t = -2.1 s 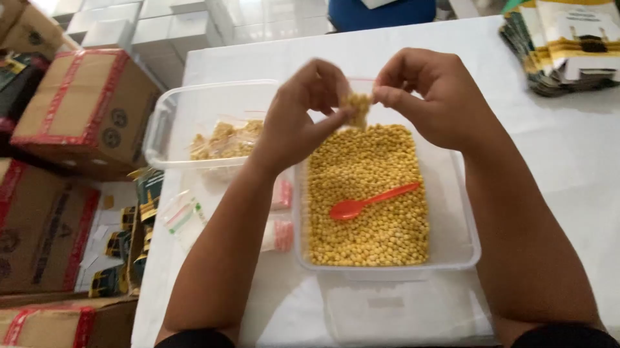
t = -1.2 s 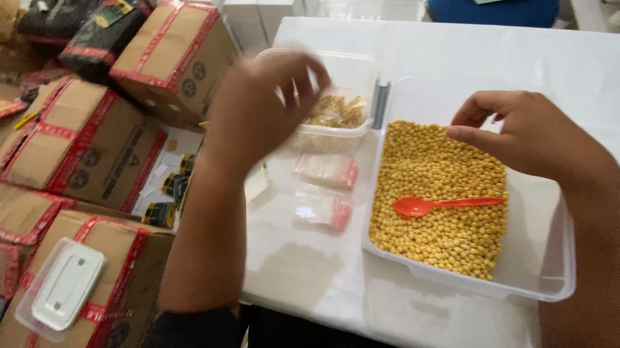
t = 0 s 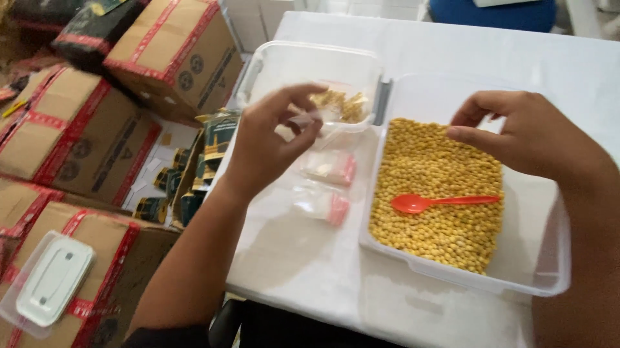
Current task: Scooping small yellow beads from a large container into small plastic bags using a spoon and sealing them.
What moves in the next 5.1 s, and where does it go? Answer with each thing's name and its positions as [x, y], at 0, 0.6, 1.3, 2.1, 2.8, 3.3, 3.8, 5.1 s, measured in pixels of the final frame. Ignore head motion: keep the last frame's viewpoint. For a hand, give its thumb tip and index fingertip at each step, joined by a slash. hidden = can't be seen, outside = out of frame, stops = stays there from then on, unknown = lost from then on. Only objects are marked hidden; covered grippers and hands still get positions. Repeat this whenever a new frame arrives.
orange plastic spoon: [434, 202] [434, 202] [434, 202] [434, 202] [434, 202] [434, 202] [434, 202] [427, 214]
small clear zip bag: [308, 120] [488, 63] [491, 87] [488, 98] [481, 105] [488, 95] [485, 115] [474, 116]
left hand: [320, 121]/[324, 94] [499, 62]/[489, 62] [506, 87]/[493, 87] [485, 98]/[474, 104] [479, 102]/[468, 108] [494, 113]/[503, 77] [501, 132]/[505, 103] [479, 128]/[488, 108]
right hand: [449, 132]/[458, 136] [504, 79]/[505, 96] [469, 95]/[493, 108] [493, 103]/[495, 115] [490, 104]/[500, 118] [495, 94]/[503, 93] [480, 113]/[501, 111] [449, 206]/[448, 212]

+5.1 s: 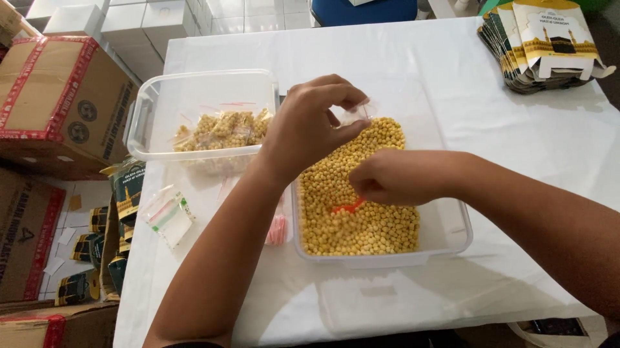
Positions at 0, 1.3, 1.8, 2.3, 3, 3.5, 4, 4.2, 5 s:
orange plastic spoon: [354, 206] [432, 105] [430, 107] [438, 91] [366, 220] [400, 151] [429, 112] [424, 111] [426, 104]
small clear zip bag: [356, 113] [358, 126] [359, 127] [359, 124] [360, 98] [363, 107] [360, 128] stops
left hand: [363, 123]/[365, 104] [378, 139]/[367, 119] [379, 142]/[371, 117] [375, 134]/[369, 118] [376, 111]/[363, 86] [376, 121]/[369, 98] [376, 142]/[367, 119] stops
right hand: [366, 195]/[368, 200] [451, 101]/[467, 107] [447, 100]/[469, 111] [468, 87]/[485, 92] [373, 205]/[386, 217] [410, 148]/[410, 156] [438, 111]/[445, 113] [434, 109]/[441, 113] [439, 100]/[442, 104]

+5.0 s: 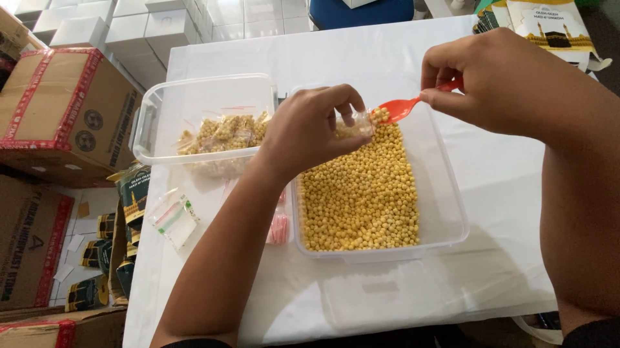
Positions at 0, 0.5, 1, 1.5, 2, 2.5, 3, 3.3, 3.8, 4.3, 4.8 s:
orange plastic spoon: [416, 101] [424, 89] [363, 224] [403, 149] [417, 99] [421, 98] [413, 98] [413, 98] [404, 137] [367, 205] [367, 205]
small clear zip bag: [354, 126] [346, 113] [345, 95] [350, 109] [349, 118] [348, 118] [348, 119] [348, 119] [346, 109] [348, 108] [358, 104]
left hand: [370, 140]/[357, 115] [366, 121]/[354, 102] [361, 100]/[346, 84] [368, 121]/[356, 100] [371, 134]/[363, 107] [370, 132]/[360, 105] [369, 132]/[362, 106] [370, 133]/[362, 106] [363, 116]/[349, 105] [365, 102]/[345, 92] [351, 87]/[347, 97]
right hand: [429, 97]/[433, 101] [443, 91]/[459, 92] [369, 214]/[385, 219] [415, 149]/[418, 157] [429, 100]/[438, 101] [430, 97]/[439, 101] [425, 94]/[437, 103] [423, 97]/[437, 103] [415, 136]/[419, 139] [342, 129]/[354, 121] [367, 82]/[369, 86]

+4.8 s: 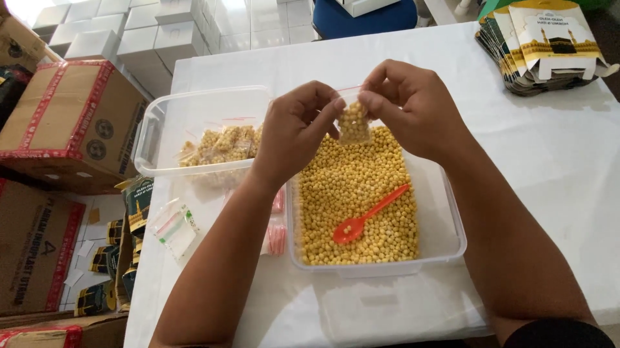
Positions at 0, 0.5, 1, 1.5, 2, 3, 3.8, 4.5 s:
small clear zip bag: [353, 118] [358, 129] [358, 132] [345, 107] [191, 125] hidden hidden hidden
small clear zip bag: hidden hidden hidden hidden hidden [214, 213] [339, 144] [354, 131]
left hand: [344, 102]/[341, 112] [349, 109]/[350, 122] [353, 112]/[351, 127] [354, 123]/[340, 101] [182, 105]/[152, 68] [215, 208]/[216, 213] [339, 121]/[347, 83] [344, 121]/[334, 94]
right hand: [361, 96]/[364, 100] [361, 107]/[366, 113] [365, 110]/[370, 117] [367, 94]/[373, 99] [356, 108]/[362, 109] [360, 107]/[368, 106] [344, 129]/[353, 120] [353, 134]/[361, 144]

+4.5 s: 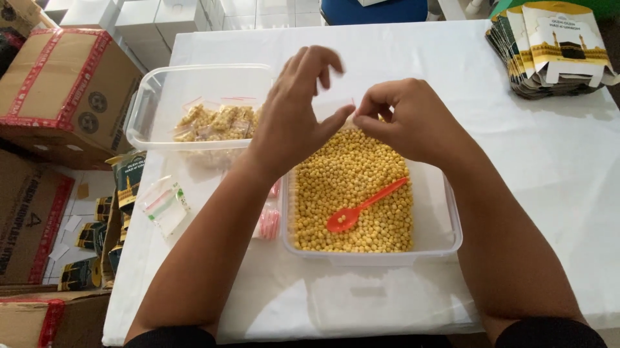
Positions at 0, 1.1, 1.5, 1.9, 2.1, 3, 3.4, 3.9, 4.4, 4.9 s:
small clear zip bag: [356, 118] [350, 114] [353, 118] [351, 114] [354, 115] [359, 114] [356, 110] [361, 109] [353, 111] [348, 100]
left hand: [347, 106]/[339, 76] [348, 105]/[337, 119] [348, 116]/[339, 128] [338, 123]/[329, 128] [353, 120]/[342, 118] [368, 130]/[360, 102] [369, 123]/[366, 95] [374, 114]/[370, 92] [369, 120]/[366, 98] [368, 118]/[356, 82]
right hand: [355, 121]/[363, 132] [346, 119]/[357, 127] [357, 119]/[367, 127] [365, 120]/[376, 135] [365, 120]/[380, 132] [356, 104]/[384, 124] [352, 108]/[373, 111] [363, 99]/[379, 121] [354, 101]/[381, 117] [370, 208]/[384, 212]

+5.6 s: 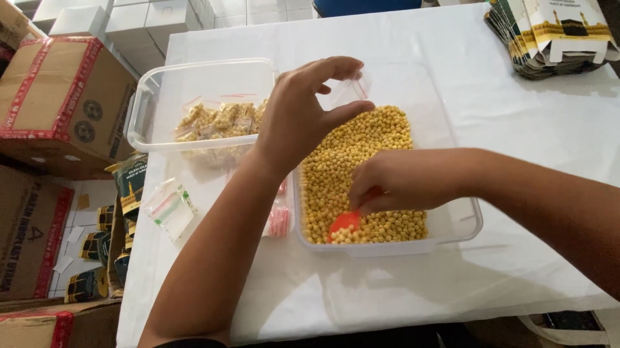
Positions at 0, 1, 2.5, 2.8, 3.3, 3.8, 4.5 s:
orange plastic spoon: [358, 212] [378, 180] [402, 136] [367, 206] [414, 138] [438, 82] [440, 72]
small clear zip bag: [351, 90] [354, 94] [354, 90] [355, 84] [350, 99] [360, 114] [353, 97]
left hand: [375, 107]/[361, 67] [375, 112]/[364, 74] [371, 105]/[361, 76] [371, 99]/[361, 66] [375, 114]/[369, 82] [381, 129]/[373, 97] [373, 96]/[363, 74]
right hand: [361, 216]/[369, 220] [380, 187]/[383, 193] [419, 129]/[412, 142] [377, 195]/[378, 206] [426, 137]/[419, 142] [456, 77]/[449, 84] [464, 71]/[475, 81]

